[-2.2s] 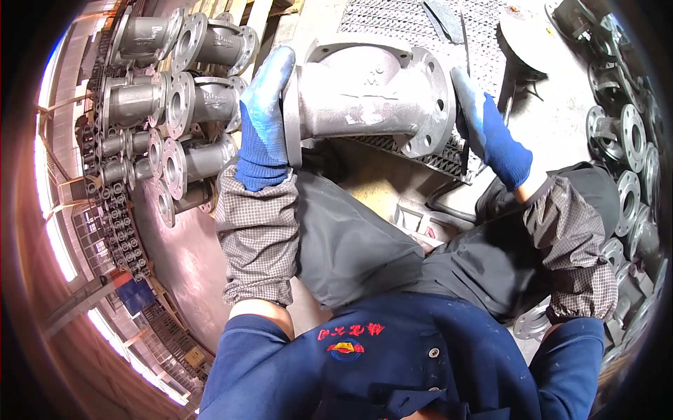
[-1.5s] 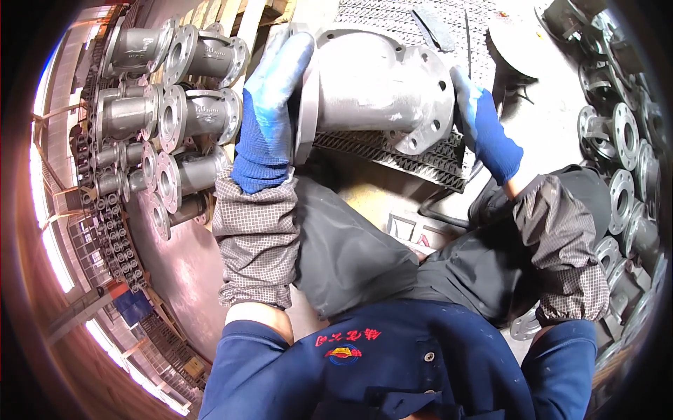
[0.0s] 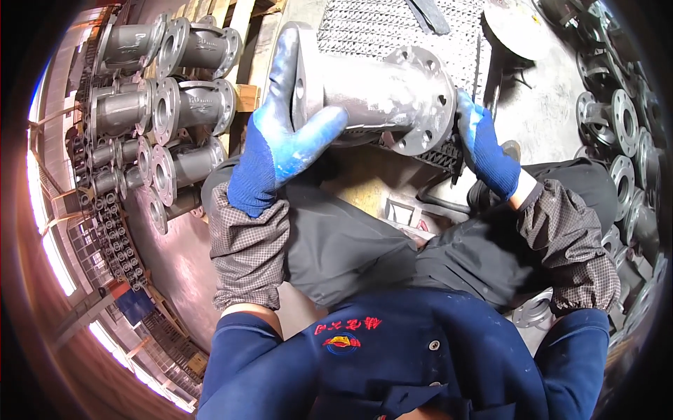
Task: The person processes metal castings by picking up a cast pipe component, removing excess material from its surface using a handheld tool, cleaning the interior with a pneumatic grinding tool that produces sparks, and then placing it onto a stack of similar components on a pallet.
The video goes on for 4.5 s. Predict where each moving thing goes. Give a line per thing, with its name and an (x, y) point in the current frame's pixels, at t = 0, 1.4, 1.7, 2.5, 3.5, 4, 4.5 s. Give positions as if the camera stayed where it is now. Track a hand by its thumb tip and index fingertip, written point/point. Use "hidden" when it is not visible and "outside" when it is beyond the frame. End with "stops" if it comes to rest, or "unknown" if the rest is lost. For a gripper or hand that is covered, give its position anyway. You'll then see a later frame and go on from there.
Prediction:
grey flanged cast pipe body: (368, 94) (346, 91) (348, 87) (358, 80) (369, 94) (364, 99) (365, 99)
thin flat metal file: (476, 73) (458, 51) (457, 45) (465, 51) (517, 62) (421, 121) (408, 117)
left hand: (339, 114)/(291, 40) (271, 59)/(272, 30) (278, 60)/(274, 28) (285, 53)/(295, 22) (313, 72)/(300, 29) (297, 87)/(301, 50) (302, 87)/(303, 49)
right hand: (457, 91)/(445, 98) (439, 89)/(435, 54) (442, 83)/(437, 48) (444, 91)/(439, 67) (508, 82)/(495, 63) (443, 161)/(434, 124) (429, 160)/(421, 128)

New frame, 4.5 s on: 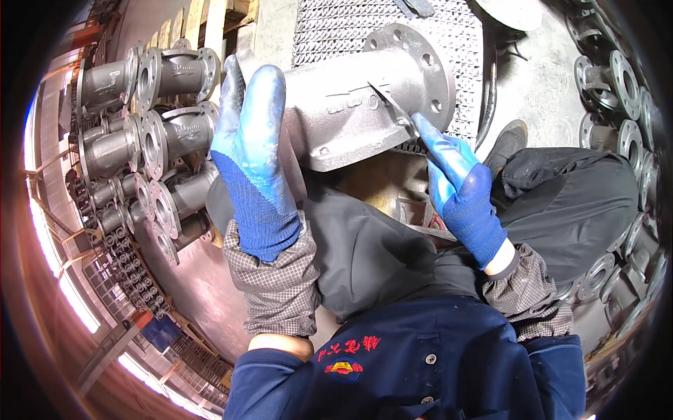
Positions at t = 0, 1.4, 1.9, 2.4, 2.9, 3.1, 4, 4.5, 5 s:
thin flat metal file: (405, 115) (407, 115) (408, 116) (404, 113) (406, 114) (418, 108) (410, 11) (425, 4) (553, 19)
left hand: (279, 106)/(271, 63) (285, 104)/(276, 61) (281, 106)/(274, 61) (285, 106)/(275, 59) (282, 106)/(275, 61) (279, 105)/(274, 59) (283, 105)/(283, 63) (290, 94)/(255, 59) (299, 89)/(284, 55)
right hand: (435, 158)/(421, 125) (442, 163)/(427, 123) (444, 161)/(426, 123) (446, 162)/(427, 124) (445, 151)/(429, 118) (451, 147)/(435, 112) (398, 66)/(428, 15) (428, 46)/(442, 5) (537, 18)/(519, 5)

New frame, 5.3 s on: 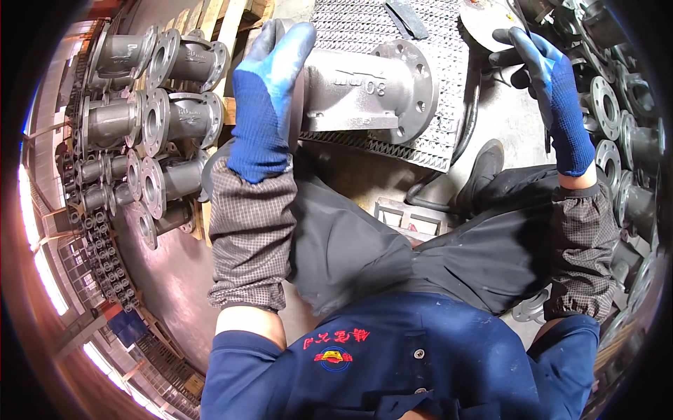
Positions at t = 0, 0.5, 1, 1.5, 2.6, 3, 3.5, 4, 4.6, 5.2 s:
grey flanged cast pipe body: (355, 90) (349, 83) (367, 112) (338, 136) (401, 95) (399, 78) (394, 78) (361, 109) (352, 82) (342, 84)
thin flat metal file: (528, 37) (474, 25) (418, 13) (392, 27) (496, 67) (481, 31) (484, 41) (445, 74) (443, 36) (441, 56)
left hand: (301, 54)/(309, 16) (398, 113)/(405, 44) (266, 83)/(276, 72) (269, 115)/(289, 101) (302, 79)/(309, 71) (325, 48)/(342, 51) (309, 52)/(330, 49) (282, 99)/(280, 63) (291, 85)/(292, 65) (273, 81)/(265, 55)
right hand: (519, 36)/(501, 30) (467, 37)/(451, 45) (425, 66)/(403, 39) (382, 76)/(360, 47) (481, 89)/(468, 79) (469, 57)/(461, 46) (457, 81)/(457, 56) (428, 93)/(419, 82) (416, 63)/(416, 55) (422, 75)/(419, 65)

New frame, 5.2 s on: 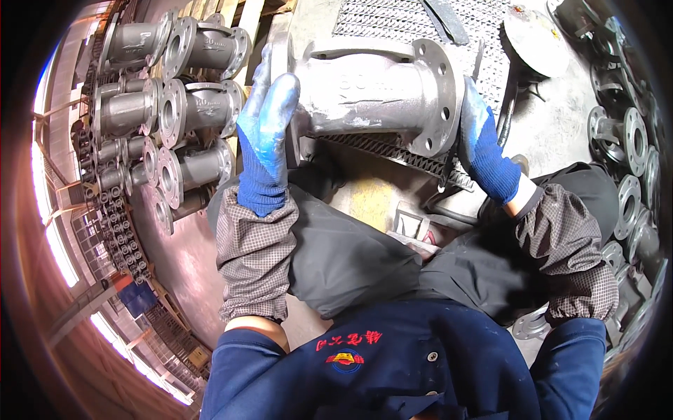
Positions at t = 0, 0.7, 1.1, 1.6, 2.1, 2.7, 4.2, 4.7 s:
grey flanged cast pipe body: (368, 92) (377, 110) (381, 99) (390, 82) (371, 108) (392, 102) (403, 99) (425, 110)
thin flat metal file: (476, 68) (475, 77) (475, 59) (467, 133) (471, 110) (491, 85) (542, 65) (560, 102)
pneumatic grinder with black hose: (511, 105) (511, 105) (511, 105) (511, 105) (511, 105) (511, 105) (511, 105) (539, 122)
left hand: (294, 88)/(285, 59) (303, 107)/(305, 71) (341, 98)/(295, 43) (318, 55)/(324, 12) (278, 80)/(288, 58) (330, 97)/(336, 50) (315, 69)/(341, 62) (346, 67)/(356, 63)
right hand: (454, 88)/(451, 74) (436, 109)/(439, 85) (450, 86)/(450, 71) (453, 113)/(450, 102) (449, 114)/(451, 102) (477, 72)/(459, 76) (524, 74)/(513, 82) (502, 113)/(508, 115)

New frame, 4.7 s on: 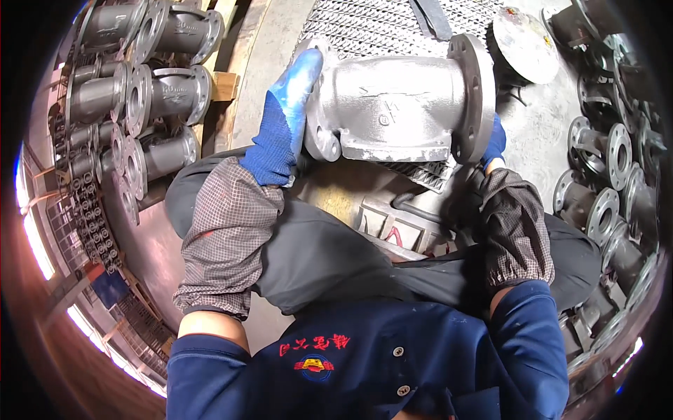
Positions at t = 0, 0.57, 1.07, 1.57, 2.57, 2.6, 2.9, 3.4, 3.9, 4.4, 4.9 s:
thin flat metal file: (546, 108) (558, 159) (411, 128) (529, 136) (480, 135) (480, 134) (487, 131) (489, 136) (483, 132) (495, 146) (474, 164)
pneumatic grinder with black hose: (526, 149) (553, 171) (407, 247) (465, 264) (425, 169) (427, 167) (441, 158) (427, 174) (417, 173) (414, 190) (409, 214)
left hand: (315, 56)/(327, 52) (302, 72)/(313, 48) (429, 152)/(436, 136) (450, 154)/(452, 132) (460, 172)/(455, 152) (460, 172)/(455, 152) (458, 172)/(455, 149) (458, 173)/(456, 150) (460, 175)/(456, 150) (459, 177)/(458, 154) (457, 187)/(463, 178)
right hand: (480, 112)/(487, 114) (516, 143)/(522, 131) (407, 189)/(425, 173) (515, 176)/(506, 127) (507, 131)/(483, 108) (509, 131)/(485, 108) (517, 129)/(492, 104) (514, 132)/(490, 109) (506, 126)/(481, 106) (515, 149)/(493, 116) (492, 174)/(477, 132)

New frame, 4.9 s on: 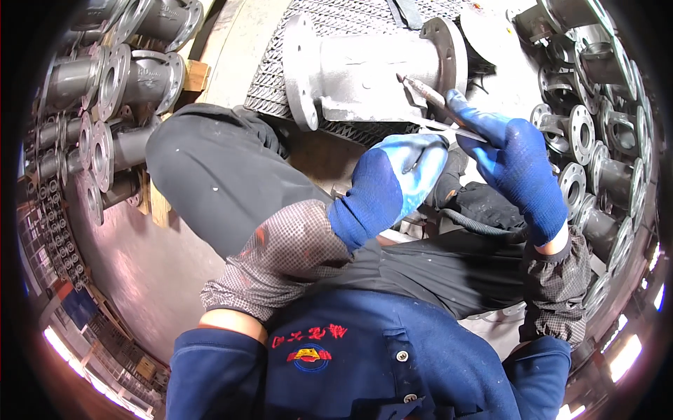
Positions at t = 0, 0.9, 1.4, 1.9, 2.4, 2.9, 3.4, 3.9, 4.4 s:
grey flanged cast pipe body: (373, 76) (373, 76) (373, 76) (381, 63) (383, 54) (385, 53) (381, 44) (362, 60) (336, 78)
thin flat metal file: (452, 129) (405, 158) (441, 146) (454, 143) (420, 96) (404, 93) (526, 53) (477, 30) (448, 28)
pneumatic grinder with black hose: (436, 99) (376, 150) (393, 159) (410, 129) (378, 96) (368, 98) (505, 48) (456, 39) (422, 32)
left hand: (436, 153)/(440, 146) (386, 145)/(401, 155) (256, 75)/(271, 63) (282, 30)/(305, 22) (281, 20)/(308, 14) (285, 14)/(314, 12) (284, 2)/(317, 6) (269, 31)/(303, 27) (247, 49)/(258, 23)
right hand: (469, 139)/(454, 100) (391, 186)/(385, 181) (400, 180)/(381, 173) (410, 161)/(394, 143) (385, 126)/(372, 113) (377, 119)/(364, 108) (501, 57)/(493, 53) (453, 41)/(454, 42) (422, 55)/(413, 38)

